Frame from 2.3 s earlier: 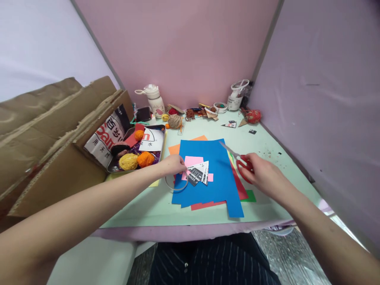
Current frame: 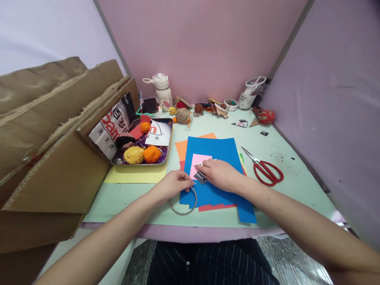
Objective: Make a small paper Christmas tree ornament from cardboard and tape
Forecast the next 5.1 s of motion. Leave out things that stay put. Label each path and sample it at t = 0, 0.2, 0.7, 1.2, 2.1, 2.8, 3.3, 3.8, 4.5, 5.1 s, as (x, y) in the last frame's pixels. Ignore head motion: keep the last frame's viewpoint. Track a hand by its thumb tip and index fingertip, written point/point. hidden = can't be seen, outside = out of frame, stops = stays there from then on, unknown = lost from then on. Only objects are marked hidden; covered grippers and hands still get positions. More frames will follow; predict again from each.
thin tape roll: (183, 199) (184, 200) (188, 191) (199, 178) (188, 187) (187, 189) (187, 189) (187, 188) (185, 190) (183, 193)
printed cardboard triangle: (201, 174) (203, 172) (206, 169) (208, 170) (208, 170) (208, 170) (208, 170) (208, 170) (203, 169) (204, 169)
left hand: (196, 183)/(191, 187) (197, 182)/(192, 186) (200, 174)/(197, 177) (210, 167)/(208, 168) (202, 171)/(195, 176) (200, 174)/(195, 180) (201, 175)/(196, 180) (202, 176)/(196, 179) (200, 177)/(195, 181) (193, 177)/(192, 178)
right hand: (204, 174)/(196, 169) (206, 177)/(197, 163) (209, 168)/(208, 160) (213, 161)/(211, 167) (213, 160)/(213, 165) (214, 163)/(214, 165) (213, 164)/(214, 164) (218, 161)/(212, 161) (211, 178)/(201, 171) (211, 181)/(198, 172)

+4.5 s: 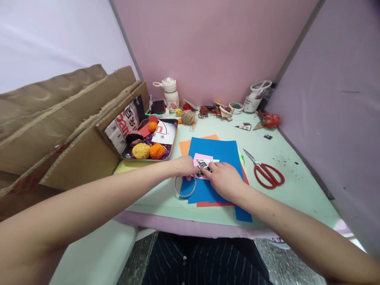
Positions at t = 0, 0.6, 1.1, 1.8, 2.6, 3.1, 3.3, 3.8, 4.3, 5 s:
red-handled scissors: (262, 169) (262, 169) (262, 169) (261, 165) (220, 180) (220, 181) (225, 178) (251, 158) (261, 170) (261, 170)
thin tape roll: (185, 185) (184, 188) (184, 188) (185, 188) (185, 187) (185, 186) (183, 184) (185, 191) (185, 190) (192, 191)
left hand: (201, 174)/(196, 177) (194, 173)/(193, 175) (192, 173)/(192, 174) (194, 173)/(193, 175) (196, 173)/(194, 175) (196, 173)/(194, 174) (196, 170)/(194, 171) (197, 175)/(194, 177) (195, 175)/(193, 178) (204, 177)/(202, 178)
right hand: (211, 176)/(202, 168) (211, 179)/(199, 170) (210, 177)/(198, 168) (262, 171)/(268, 175) (224, 182)/(225, 181) (225, 182)/(225, 184) (232, 180)/(231, 176) (249, 169)/(246, 165) (207, 178)/(198, 174) (210, 174)/(210, 177)

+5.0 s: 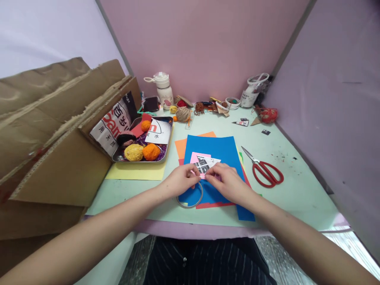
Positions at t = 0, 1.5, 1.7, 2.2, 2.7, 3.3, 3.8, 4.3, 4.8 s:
thin tape roll: (190, 193) (181, 171) (181, 171) (181, 171) (181, 172) (181, 171) (182, 172) (181, 172) (182, 175)
printed cardboard triangle: (205, 164) (205, 164) (205, 164) (205, 164) (199, 161) (199, 163) (198, 159) (198, 160) (207, 164)
left hand: (202, 178)/(200, 179) (196, 164)/(191, 166) (196, 164)/(191, 166) (195, 164)/(191, 166) (194, 165)/(192, 168) (194, 166)/(192, 168) (195, 164)/(189, 167) (191, 164)/(189, 162) (192, 164)/(190, 164)
right hand: (208, 174)/(208, 178) (210, 161)/(209, 165) (209, 161)/(209, 165) (208, 162)/(208, 164) (207, 163)/(209, 163) (210, 165)/(204, 165) (204, 169)/(197, 164) (203, 169)/(195, 163) (230, 162)/(226, 152)

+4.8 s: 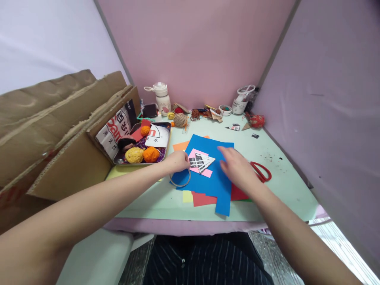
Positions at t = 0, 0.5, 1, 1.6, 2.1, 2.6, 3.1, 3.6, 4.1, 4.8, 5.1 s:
red-handled scissors: (258, 169) (251, 163) (218, 179) (216, 179) (241, 164) (257, 169) stops
thin tape roll: (180, 176) (182, 181) (182, 181) (184, 182) (178, 175) (181, 178) (189, 170) (185, 173) stops
left hand: (189, 165)/(187, 165) (192, 169)/(189, 170) (192, 169)/(190, 171) (193, 170)/(191, 173) (190, 163)/(187, 165) (192, 165)/(189, 167) (200, 158)/(199, 158) (197, 159)/(192, 162) (196, 166)/(192, 168) stops
right hand: (224, 162)/(219, 153) (249, 168)/(256, 169) (220, 181)/(223, 178) (217, 180)/(221, 180) (242, 171)/(243, 166) (229, 162)/(226, 162) (203, 154)/(204, 159) (206, 157)/(206, 160) (207, 158)/(205, 160) (205, 160)/(204, 161) (205, 161)/(205, 160)

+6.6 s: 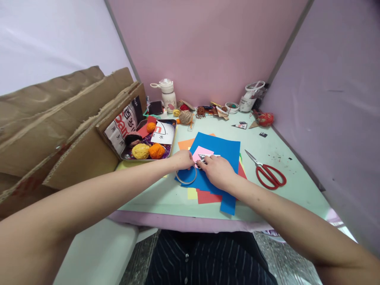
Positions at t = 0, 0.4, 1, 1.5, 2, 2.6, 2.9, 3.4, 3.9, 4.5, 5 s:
red-handled scissors: (264, 170) (264, 170) (261, 170) (234, 166) (216, 174) (215, 173) (236, 159) (255, 154) stops
thin tape roll: (186, 173) (185, 172) (186, 173) (186, 173) (185, 172) (185, 171) (180, 161) (186, 155) (183, 125) (188, 132) (188, 132)
printed cardboard triangle: (204, 159) (204, 159) (207, 162) (207, 162) (207, 162) (207, 162) (207, 162) (207, 162) (204, 161) (203, 150) (205, 146)
left hand: (194, 165)/(193, 165) (194, 164)/(193, 165) (194, 164)/(193, 165) (195, 164)/(193, 165) (195, 163)/(194, 166) (194, 162)/(192, 162) (187, 149)/(186, 149) (192, 145)/(191, 146) (190, 129)/(192, 122) (205, 151)/(198, 152) (204, 146)/(202, 147)
right hand: (205, 167)/(198, 163) (205, 167)/(198, 161) (266, 174)/(269, 178) (233, 175)/(235, 164) (220, 174)/(221, 167) (220, 172)/(221, 167) (240, 165)/(239, 157) (256, 157)/(264, 159) (207, 170)/(210, 154) (210, 146)/(213, 147) (211, 143)/(212, 141)

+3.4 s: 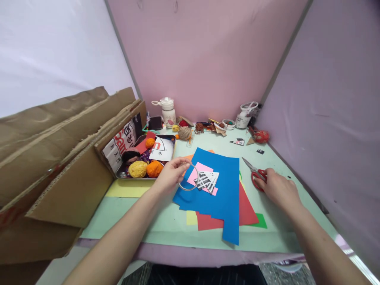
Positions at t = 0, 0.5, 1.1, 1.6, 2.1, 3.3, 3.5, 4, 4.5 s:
thin tape roll: (187, 176) (184, 143) (189, 150) stops
printed cardboard triangle: (207, 181) (205, 180) (204, 168) (206, 164) (209, 164) (210, 164) (211, 164) (205, 159) (205, 160)
left hand: (194, 164)/(192, 165) (191, 147)/(193, 139) (206, 169)/(199, 171) (205, 164)/(203, 165) (207, 167)/(205, 168) (212, 172)/(210, 177) (212, 172)/(210, 175) (208, 166)/(206, 170) (208, 167)/(207, 171)
right hand: (258, 176)/(266, 177) (208, 190)/(211, 172) (211, 165)/(214, 165) (212, 162)/(213, 160) (218, 156)/(217, 165) (213, 162)/(213, 164) (210, 166)/(209, 166) (209, 166)/(215, 173) (214, 160)/(214, 172)

